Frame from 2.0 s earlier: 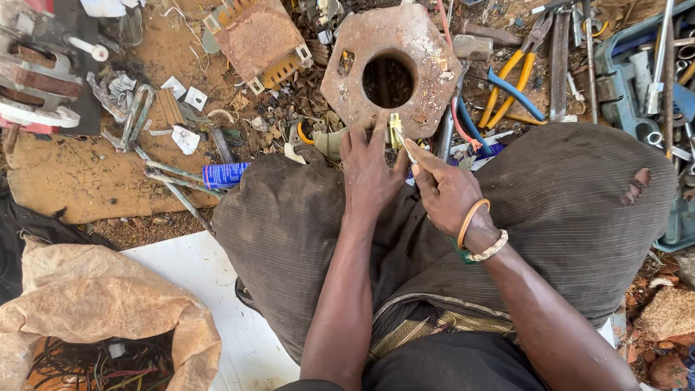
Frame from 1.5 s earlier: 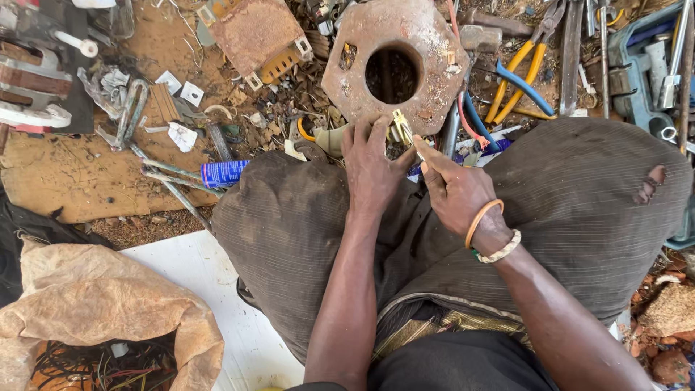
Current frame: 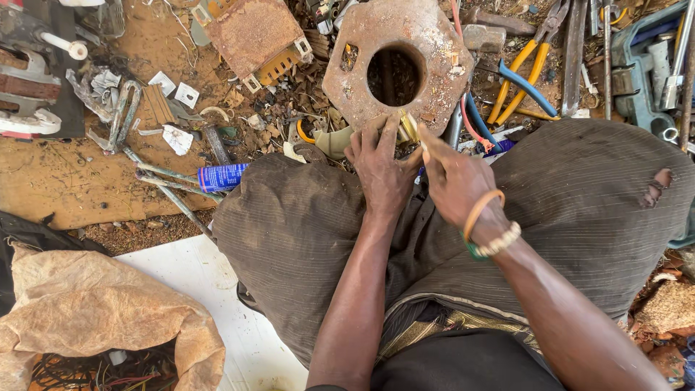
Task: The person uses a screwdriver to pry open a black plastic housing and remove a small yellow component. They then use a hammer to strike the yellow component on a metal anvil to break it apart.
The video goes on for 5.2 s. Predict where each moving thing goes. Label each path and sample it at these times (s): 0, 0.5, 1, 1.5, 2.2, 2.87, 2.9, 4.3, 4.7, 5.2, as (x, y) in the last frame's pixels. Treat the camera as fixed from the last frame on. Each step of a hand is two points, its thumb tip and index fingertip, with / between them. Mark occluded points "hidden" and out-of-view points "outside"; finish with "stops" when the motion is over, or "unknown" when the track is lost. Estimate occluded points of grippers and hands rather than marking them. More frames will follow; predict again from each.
green-handled screwdriver: (437, 174) (435, 160) (434, 163) (437, 169) (452, 227) (417, 227) stops
small yellow component: (407, 127) (406, 128) (406, 129) (406, 133) (403, 121) (383, 119) (383, 117) (345, 111) (355, 108) (356, 108)
metal-handled hammer: (455, 119) (455, 119) (455, 119) (455, 119) (455, 119) (455, 119) (455, 119) (483, 180) (447, 159) (445, 128)
red cable: (457, 24) (457, 24) (457, 24) (457, 24) (457, 24) outside outside outside stops
left hand: (424, 150)/(397, 116) (420, 145)/(395, 113) (425, 151)/(396, 118) (430, 150)/(397, 118) (422, 138)/(399, 99) (386, 136)/(376, 99) (385, 137)/(376, 99) (362, 124)/(335, 115) stops
right hand: (426, 153)/(419, 126) (434, 155)/(431, 133) (429, 158)/(423, 136) (428, 154)/(424, 132) (437, 187)/(432, 167) (535, 45)/(543, 36) (536, 44)/(547, 32) (475, 188)/(459, 184) (439, 185)/(429, 185) (429, 170)/(418, 169)

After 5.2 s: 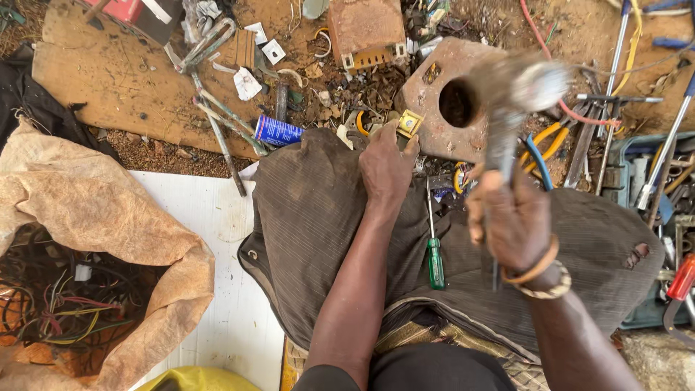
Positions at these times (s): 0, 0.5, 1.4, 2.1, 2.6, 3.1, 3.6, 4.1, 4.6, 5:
green-handled screwdriver: (433, 237) (433, 237) (433, 237) (433, 237) (433, 237) (433, 237) (433, 237) (457, 236) (474, 210) (471, 217)
small yellow component: (409, 124) (405, 126) (490, 171) (484, 183) (482, 173) (471, 180) (424, 161) (423, 148) (445, 147) (449, 150)
metal-handled hammer: (501, 152) (470, 165) (493, 171) stops
left hand: (414, 140)/(392, 121) (410, 140)/(391, 122) (475, 176)/(476, 160) (468, 179)/(474, 167) (472, 180)/(470, 158) (460, 168)/(459, 154) (418, 136)/(436, 144) (406, 122)/(435, 118) (453, 156)/(448, 107) (463, 163)/(451, 106)
right hand: (479, 180)/(462, 182) (458, 181)/(454, 193) (479, 183)/(489, 154) (470, 195)/(493, 167) (470, 183)/(492, 156) (467, 184)/(471, 156) (451, 186)/(464, 183) (451, 213)/(443, 209) (458, 191)/(463, 164) (464, 196)/(457, 177)

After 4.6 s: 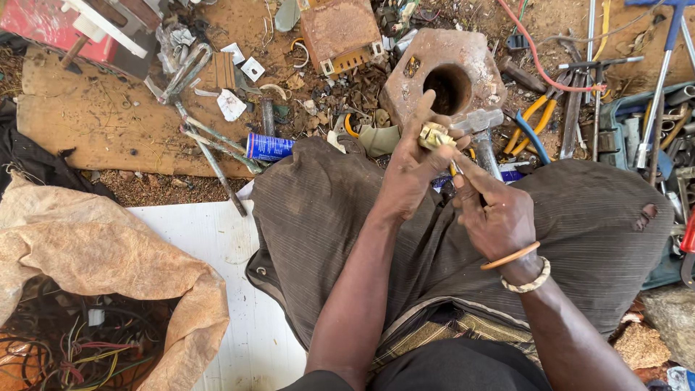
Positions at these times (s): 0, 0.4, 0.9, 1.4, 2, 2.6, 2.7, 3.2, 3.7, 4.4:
green-handled screwdriver: (474, 195) (471, 203) (481, 209) (482, 208) (471, 209) (477, 210) (484, 208) (481, 195) (489, 173) (565, 146)
small yellow component: (435, 137) (439, 139) (443, 141) (441, 141) (435, 139) (435, 144) (438, 144) (436, 147) (440, 144) (450, 180)
left hand: (445, 145)/(432, 97) (456, 150)/(435, 95) (459, 152)/(435, 96) (457, 153)/(445, 106) (447, 142)/(450, 126) (453, 148)/(453, 120) (457, 149)/(452, 117) (456, 150)/(455, 143) (461, 153)/(454, 126) (451, 151)/(471, 175)
right hand: (455, 179)/(456, 151) (461, 183)/(452, 165) (466, 184)/(454, 166) (465, 180)/(452, 159) (457, 176)/(445, 163) (466, 181)/(454, 168) (468, 181)/(458, 167) (467, 175)/(461, 177) (486, 166)/(482, 156) (524, 181)/(514, 150)

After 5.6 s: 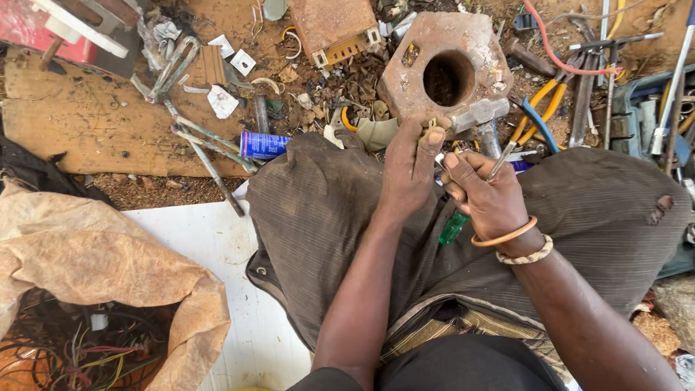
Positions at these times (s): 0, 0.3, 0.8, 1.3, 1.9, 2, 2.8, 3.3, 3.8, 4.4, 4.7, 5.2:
green-handled screwdriver: (478, 191) (459, 208) (455, 195) (465, 220) (480, 256) (564, 192) (601, 127) stops
small yellow component: (434, 141) (398, 134) (408, 124) (389, 107) (393, 95) (400, 98) (399, 97) (398, 96) (400, 100) (381, 63) (407, 69) (407, 65)
metal-handled hammer: (492, 149) (492, 149) (492, 149) (492, 149) (492, 149) (492, 149) (494, 165) (493, 167) (487, 164) stops
thin yellowish metal strip: (442, 161) (416, 168) (433, 147) (431, 84) hidden hidden hidden hidden hidden hidden hidden hidden
left hand: (437, 132)/(442, 123) (376, 118)/(404, 116) (425, 129)/(431, 110) (402, 101)/(403, 96) (409, 112)/(402, 88) (413, 121)/(406, 93) (410, 110)/(392, 81) (422, 328)/(423, 324) (411, 104)/(408, 77) (390, 77)/(382, 43) (413, 89)/(407, 48) (424, 80)/(402, 44)
right hand: (450, 159)/(445, 178) (425, 180)/(423, 196) (437, 169)/(442, 162) (460, 127)/(460, 119) (459, 211)/(440, 191) (568, 123)/(542, 106) (449, 167)/(470, 137) (447, 166)/(452, 150) (446, 167)/(449, 165) (446, 178)/(446, 171) (449, 179)/(446, 174) (453, 179)/(447, 178)

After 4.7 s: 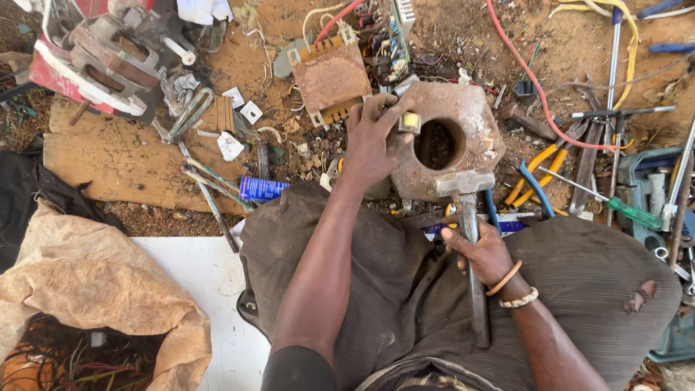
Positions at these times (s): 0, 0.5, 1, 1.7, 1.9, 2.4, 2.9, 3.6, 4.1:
metal-handled hammer: (470, 231) (475, 231) (476, 233) (479, 129) (620, 187) (678, 174) (577, 104) (683, 180) (523, 176)
left hand: (412, 144)/(407, 107) (423, 138)/(403, 104) (423, 134)/(394, 108) (426, 134)/(401, 110) (427, 131)/(402, 110) (431, 133)/(404, 106) (431, 130)/(404, 107) (433, 131)/(406, 112) (426, 128)/(398, 109)
right hand: (445, 233)/(445, 225) (450, 233)/(445, 229) (462, 233)/(455, 238) (471, 162)/(472, 152) (578, 178)/(571, 165) (635, 159)/(646, 142) (537, 150)/(538, 148) (632, 157)/(641, 154) (495, 199)/(497, 218)

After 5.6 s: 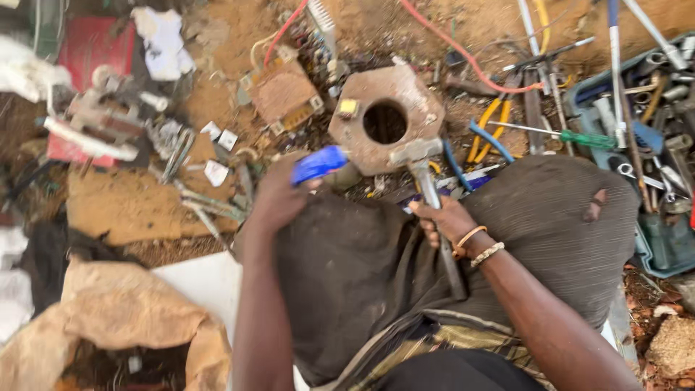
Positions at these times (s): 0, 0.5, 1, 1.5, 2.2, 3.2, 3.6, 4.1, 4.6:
metal-handled hammer: (431, 198) (505, 147) (436, 155) (406, 170) (412, 174) (516, 132) (421, 167) (423, 172) (427, 185)
blue spray can: (317, 164) (341, 146) (343, 147) (347, 146) (349, 145) (351, 153) stops
left hand: (313, 182)/(300, 154) (325, 154)/(323, 146) (328, 149)/(325, 144) (329, 147)/(328, 141) (332, 152)/(331, 146) (349, 166)/(338, 157) (344, 164)/(339, 155) (342, 160)/(340, 153) (340, 168)/(338, 149)
right hand: (415, 207)/(422, 210) (470, 193)/(467, 177) (429, 180)/(431, 191) (394, 181)/(409, 196) (408, 192)/(414, 206) (477, 197)/(465, 196) (417, 194)/(430, 206) (421, 194)/(439, 204) (430, 195)/(425, 208)

